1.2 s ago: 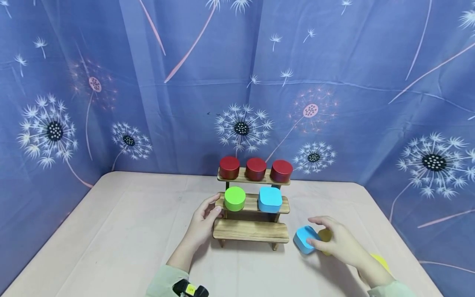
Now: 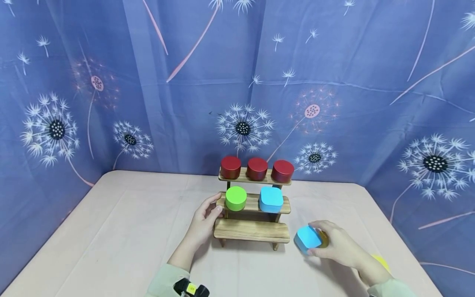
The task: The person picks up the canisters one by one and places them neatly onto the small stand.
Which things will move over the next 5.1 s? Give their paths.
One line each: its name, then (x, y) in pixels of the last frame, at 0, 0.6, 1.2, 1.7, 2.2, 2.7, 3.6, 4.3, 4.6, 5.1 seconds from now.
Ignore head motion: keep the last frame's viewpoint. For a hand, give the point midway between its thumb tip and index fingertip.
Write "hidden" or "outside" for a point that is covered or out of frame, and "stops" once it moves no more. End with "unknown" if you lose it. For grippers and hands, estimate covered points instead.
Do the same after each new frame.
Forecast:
blue square canister: (308, 240) (308, 239) (309, 236) (310, 235) (310, 234) (305, 235) (282, 236) (268, 236) (260, 239) (248, 238)
right hand: (310, 238) (310, 238) (312, 235) (312, 235) (311, 233) (305, 233) (283, 235) (268, 235) (259, 239) (247, 237)

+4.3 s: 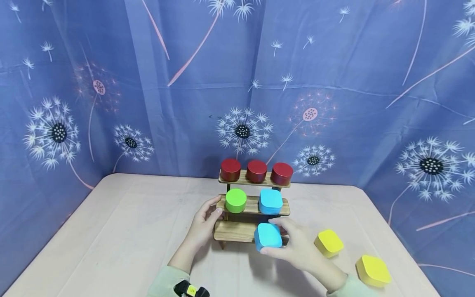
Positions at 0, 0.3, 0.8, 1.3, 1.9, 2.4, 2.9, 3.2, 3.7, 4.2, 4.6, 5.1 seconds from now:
blue square canister: (268, 238) (260, 241) (248, 240) (241, 234) (241, 235) (238, 233) (234, 230) stops
right hand: (267, 236) (259, 240) (247, 238) (238, 232) (243, 234) (243, 232) (238, 231) (241, 231) (257, 238) (276, 238) (291, 238) (305, 235)

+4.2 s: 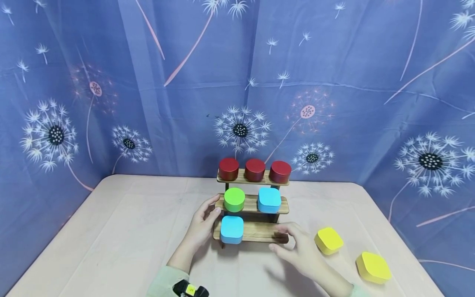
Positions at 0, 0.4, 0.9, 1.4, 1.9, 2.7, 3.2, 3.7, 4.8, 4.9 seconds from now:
yellow square canister: (329, 241) (329, 241) (329, 241) (329, 241) (329, 241) (327, 240) (320, 235) (310, 232) (291, 231) (288, 232)
right hand: (275, 237) (290, 236) (304, 233) (318, 228) (329, 230) (331, 239) (324, 232) (314, 229) (294, 231) (291, 231)

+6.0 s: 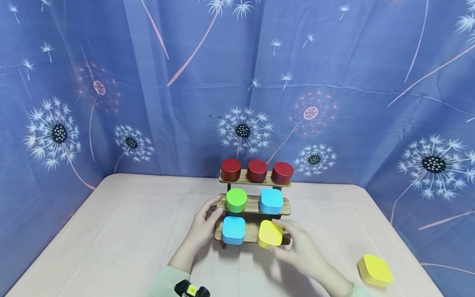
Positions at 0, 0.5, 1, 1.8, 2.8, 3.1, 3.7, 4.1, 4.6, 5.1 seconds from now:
right hand: (274, 234) (274, 233) (279, 235) (274, 232) (287, 234) (295, 236) (312, 238) (320, 238) (330, 239) (345, 240)

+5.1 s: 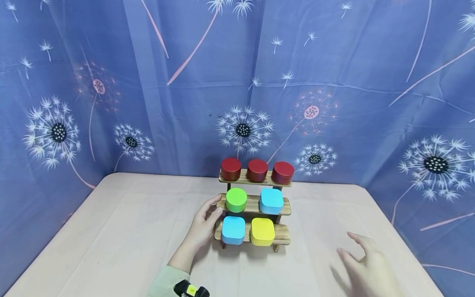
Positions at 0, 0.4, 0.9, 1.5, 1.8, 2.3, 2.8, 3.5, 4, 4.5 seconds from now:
yellow square canister: (376, 270) (376, 270) (376, 270) (372, 269) (369, 265) (365, 259) (353, 251) (328, 242) (311, 238) (298, 235)
right hand: (346, 241) (365, 246) (371, 252) (373, 260) (370, 255) (366, 249) (354, 246) (329, 239) (311, 237) (301, 234)

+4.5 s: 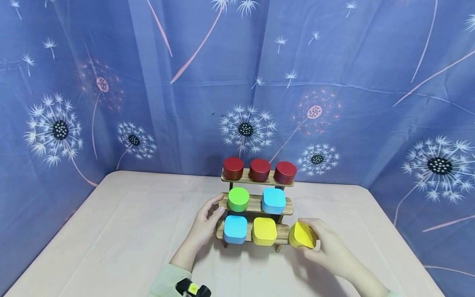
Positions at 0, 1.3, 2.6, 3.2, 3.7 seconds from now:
yellow square canister: (264, 231) (264, 231) (261, 231) (255, 231) (255, 231)
yellow square canister: (302, 235) (294, 234) (284, 233) (277, 232) hidden
right hand: (303, 234) (298, 236) (288, 236) (281, 235) unknown

